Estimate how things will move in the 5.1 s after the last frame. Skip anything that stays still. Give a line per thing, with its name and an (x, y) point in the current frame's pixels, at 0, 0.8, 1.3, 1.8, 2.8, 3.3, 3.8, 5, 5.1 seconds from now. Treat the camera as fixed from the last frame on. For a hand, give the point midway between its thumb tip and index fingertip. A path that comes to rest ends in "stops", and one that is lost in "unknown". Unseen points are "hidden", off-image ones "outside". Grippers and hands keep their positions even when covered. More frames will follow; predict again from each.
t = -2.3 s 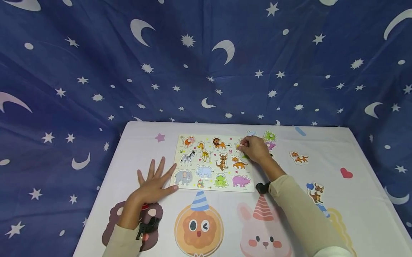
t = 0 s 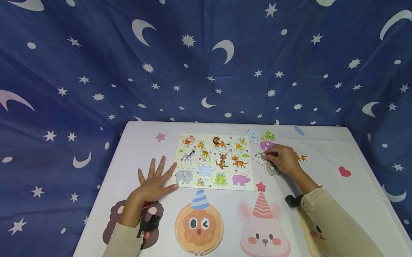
zebra puzzle piece: (259, 158) (254, 156) (231, 152) (201, 156) (187, 160) stops
right hand: (263, 155) (258, 153) (233, 150) (203, 153) (187, 155) (186, 155) (187, 156) (276, 152) (286, 156)

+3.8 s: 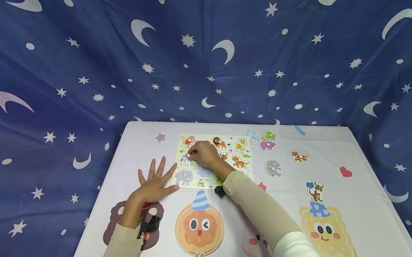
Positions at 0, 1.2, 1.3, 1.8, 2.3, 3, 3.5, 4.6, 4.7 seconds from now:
brown kangaroo puzzle piece: (316, 192) (316, 192) (316, 192) (316, 192) (315, 193) (311, 192) (288, 185) (223, 166) (221, 166)
right hand: (188, 157) (277, 152) (287, 156) (316, 183) (315, 192) (312, 192) (289, 185) (226, 167) (224, 166)

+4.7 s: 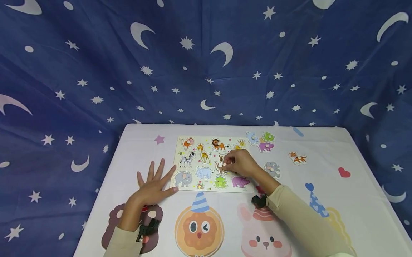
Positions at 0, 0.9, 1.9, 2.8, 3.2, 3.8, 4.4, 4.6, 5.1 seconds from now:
right hand: (223, 167) (220, 163) (220, 163) (248, 163) (264, 161) (292, 153) (298, 156) stops

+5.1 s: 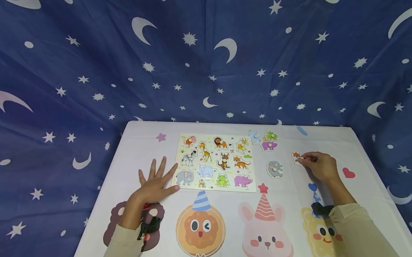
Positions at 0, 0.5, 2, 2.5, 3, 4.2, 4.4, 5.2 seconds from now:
orange tiger puzzle piece: (299, 158) (291, 159) (241, 162) stops
right hand: (300, 158) (292, 159) (243, 163) (238, 163) (239, 164) (240, 164) (242, 163) (271, 159)

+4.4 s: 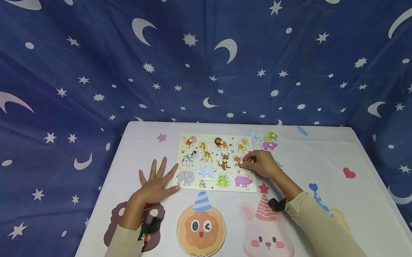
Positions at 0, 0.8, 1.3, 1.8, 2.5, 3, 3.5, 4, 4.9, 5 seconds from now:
gray elephant puzzle piece: (279, 166) (279, 166) (279, 166) (275, 169) (274, 171) (275, 172) (271, 173) (252, 174) (213, 177) (208, 176)
right hand: (242, 163) (271, 159) (274, 166) (273, 170) (273, 171) (273, 171) (269, 170) (249, 170) (210, 173) (206, 173)

